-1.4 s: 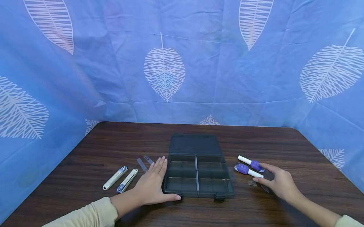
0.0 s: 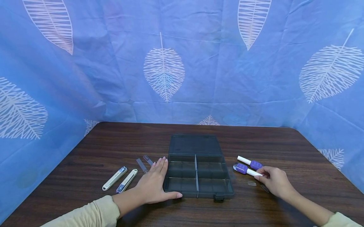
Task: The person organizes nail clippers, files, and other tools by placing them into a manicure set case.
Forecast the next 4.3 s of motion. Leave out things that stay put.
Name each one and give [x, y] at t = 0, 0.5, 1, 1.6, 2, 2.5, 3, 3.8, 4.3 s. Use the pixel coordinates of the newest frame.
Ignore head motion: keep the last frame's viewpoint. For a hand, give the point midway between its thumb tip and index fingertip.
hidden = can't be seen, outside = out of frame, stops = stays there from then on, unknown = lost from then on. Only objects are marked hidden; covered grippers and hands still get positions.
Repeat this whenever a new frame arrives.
purple nail polish bottle with white cap: [246, 170] [246, 170] [243, 163] [226, 158] [214, 160] [209, 162] [209, 163] stops
right hand: [260, 177] [260, 176] [257, 169] [240, 162] [228, 162] [221, 162] [221, 163] [223, 156] [244, 153]

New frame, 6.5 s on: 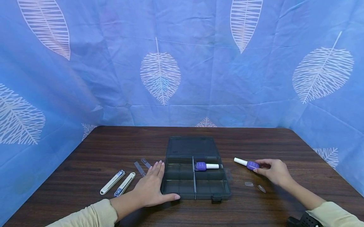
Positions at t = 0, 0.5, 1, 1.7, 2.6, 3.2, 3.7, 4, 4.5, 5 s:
purple nail polish bottle with white cap: [247, 164] [245, 159] [239, 156] [224, 160] [209, 168] [208, 170] stops
right hand: [260, 167] [258, 163] [252, 159] [236, 161] [219, 168] [219, 170] [218, 171] [216, 167] [228, 162] [239, 167]

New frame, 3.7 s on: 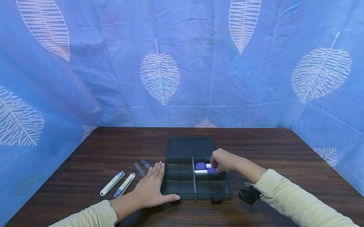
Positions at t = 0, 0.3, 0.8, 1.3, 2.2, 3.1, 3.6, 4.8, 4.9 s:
clear artificial nail tip: [261, 188] [261, 188] [261, 188] hidden hidden [260, 188] [259, 188] [247, 179] [244, 178]
right hand: [218, 171] [216, 167] [227, 162] [239, 167] [261, 184] [266, 191] [266, 191] [253, 181] [250, 181]

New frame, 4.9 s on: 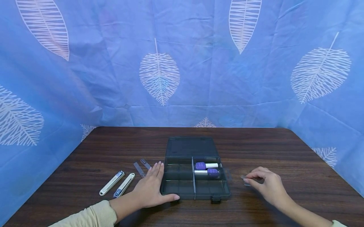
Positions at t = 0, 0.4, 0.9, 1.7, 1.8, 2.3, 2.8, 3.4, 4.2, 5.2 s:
clear artificial nail tip: [243, 178] [228, 174] [209, 178] [203, 184] [203, 185] [204, 190] stops
right hand: [250, 181] [234, 177] [215, 181] [207, 186] [207, 186] [211, 180] [225, 172] [249, 178] [254, 185] [251, 185]

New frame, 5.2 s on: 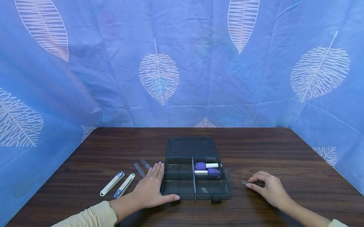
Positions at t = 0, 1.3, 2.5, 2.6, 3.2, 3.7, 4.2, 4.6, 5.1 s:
clear artificial nail tip: [246, 182] [216, 177] [212, 188] stops
right hand: [251, 185] [221, 179] [214, 176] [215, 170] [225, 176] [225, 179] stops

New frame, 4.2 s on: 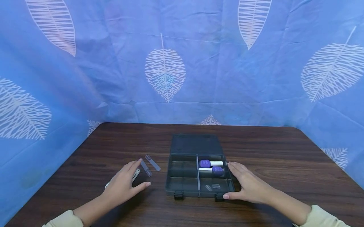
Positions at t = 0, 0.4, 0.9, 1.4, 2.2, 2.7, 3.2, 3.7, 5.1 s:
cream and silver nail clipper: [134, 176] [134, 176] [129, 181] [131, 181] [139, 176] [150, 170] [166, 171] [181, 176] [183, 181]
left hand: [150, 171] [136, 181] [131, 188] [128, 189] [134, 181] [146, 175] [161, 174] [176, 177] [175, 173]

